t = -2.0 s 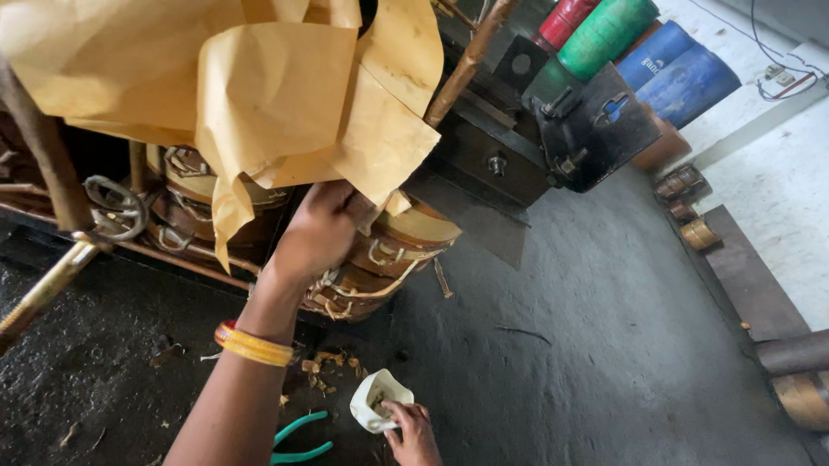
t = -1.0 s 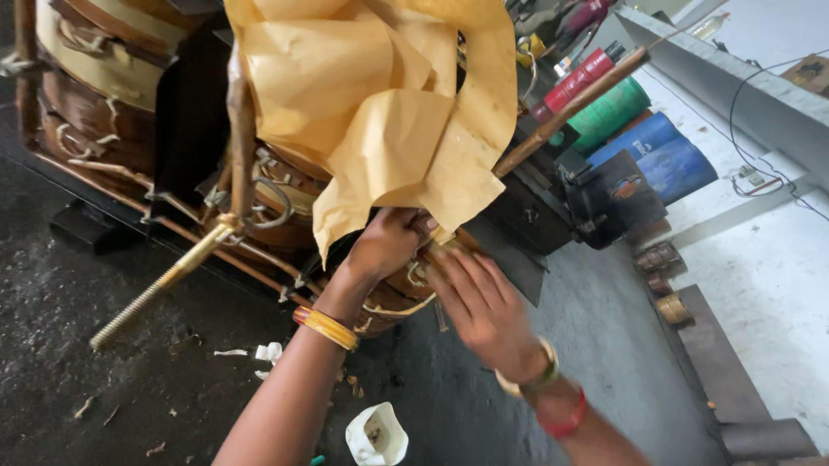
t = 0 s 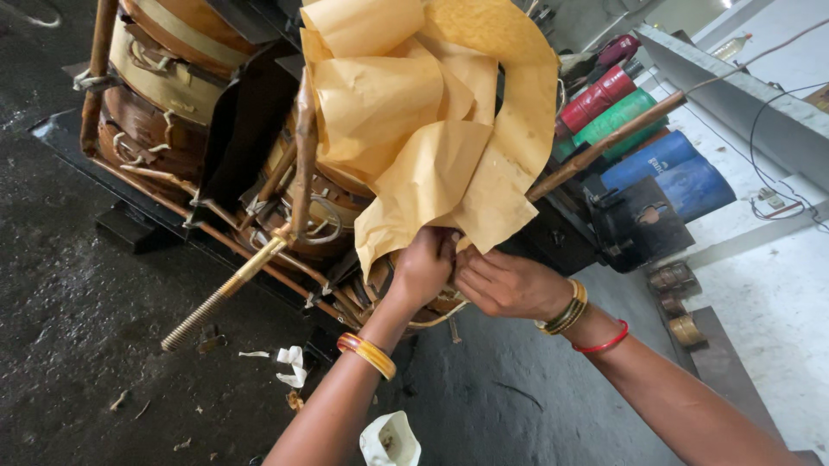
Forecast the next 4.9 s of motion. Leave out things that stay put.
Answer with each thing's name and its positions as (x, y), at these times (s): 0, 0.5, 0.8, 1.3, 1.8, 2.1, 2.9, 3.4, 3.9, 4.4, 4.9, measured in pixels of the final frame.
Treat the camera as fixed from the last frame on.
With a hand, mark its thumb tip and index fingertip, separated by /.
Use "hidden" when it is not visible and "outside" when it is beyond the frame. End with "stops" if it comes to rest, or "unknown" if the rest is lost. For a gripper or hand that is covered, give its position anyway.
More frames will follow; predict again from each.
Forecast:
long tan paper strip: hidden hidden hidden hidden hidden hidden (562, 235) (684, 250) (610, 251) (564, 267) (534, 267)
bundle of tan paper sheets: (421, 116) (421, 116) (421, 116) (421, 116) (421, 116) (421, 116) (423, 89) (403, 111) (371, 122) (365, 116) (364, 101)
left hand: (449, 238)/(450, 227) (443, 258)/(441, 237) (443, 250)/(445, 237) (458, 245)/(456, 233) (446, 238)/(444, 232) (424, 244)/(421, 235) (454, 94)/(486, 45) (587, 206)/(689, 119) (505, 196)/(513, 173) (467, 187)/(465, 160) (458, 174)/(451, 157)
right hand: (472, 280)/(468, 269) (466, 273)/(459, 255) (459, 270)/(454, 248) (485, 304)/(488, 294) (481, 290)/(476, 261) (460, 297)/(459, 278) (457, 235)/(457, 179) (649, 261)/(675, 234) (632, 271)/(638, 252) (611, 317)/(612, 300) (605, 311)/(587, 298)

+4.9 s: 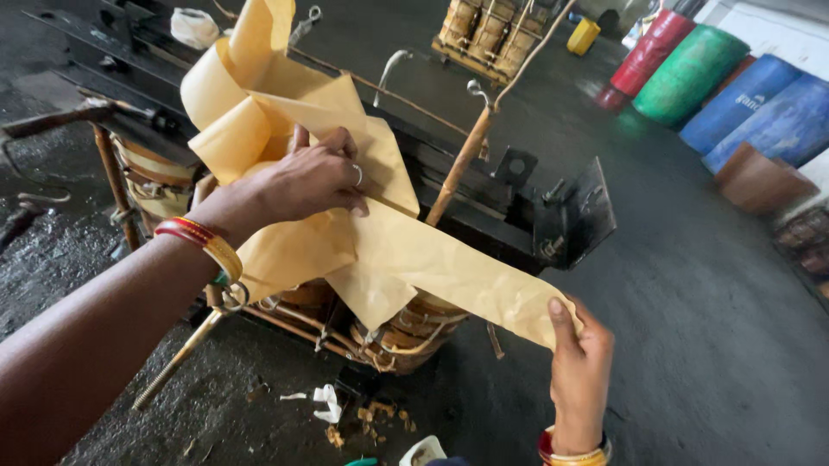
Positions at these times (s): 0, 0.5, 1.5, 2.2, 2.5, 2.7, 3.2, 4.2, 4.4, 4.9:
long tan paper strip: (469, 276) (472, 281) outside outside (455, 443) outside outside outside outside outside
bundle of tan paper sheets: (301, 175) (299, 173) (295, 191) (327, 224) stops
left hand: (362, 215)/(359, 200) (358, 202)/(353, 188) (391, 157)/(384, 152) outside/(403, 405) (380, 407)/(371, 400) (377, 417)/(393, 407) (386, 458)/(396, 455) (376, 465)/(384, 454) (367, 463)/(382, 458) outside
right hand: (554, 303)/(543, 293) (567, 315)/(555, 307) (549, 458)/(538, 451) (569, 455)/(550, 462) outside/(562, 461) outside outside outside outside outside

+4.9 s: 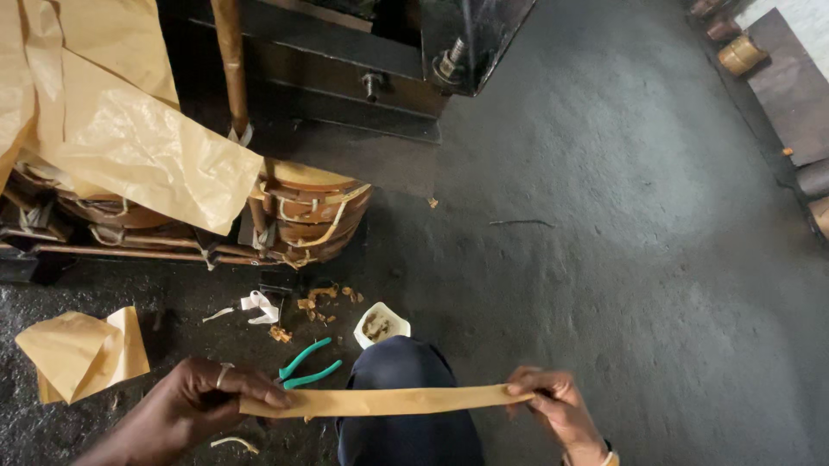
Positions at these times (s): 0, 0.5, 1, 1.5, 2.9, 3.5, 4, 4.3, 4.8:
long tan paper strip: (389, 401) (381, 415) (426, 434) outside (248, 341) (255, 346) (240, 328) (223, 330) (242, 323)
left hand: (240, 415)/(277, 403) (291, 425)/(308, 414) (321, 446)/(333, 443) outside/(259, 454) (249, 303)/(261, 296) (252, 300)/(259, 294) (227, 277)/(231, 256) (236, 266)/(234, 264) (237, 260)/(239, 251)
right hand: (527, 397)/(512, 391) (466, 379)/(463, 368) (494, 361)/(490, 364) (370, 356)/(370, 328) (267, 321)/(256, 295) (278, 302)/(269, 291) (262, 268)/(259, 267) (256, 260)/(253, 252) (251, 264)/(251, 262)

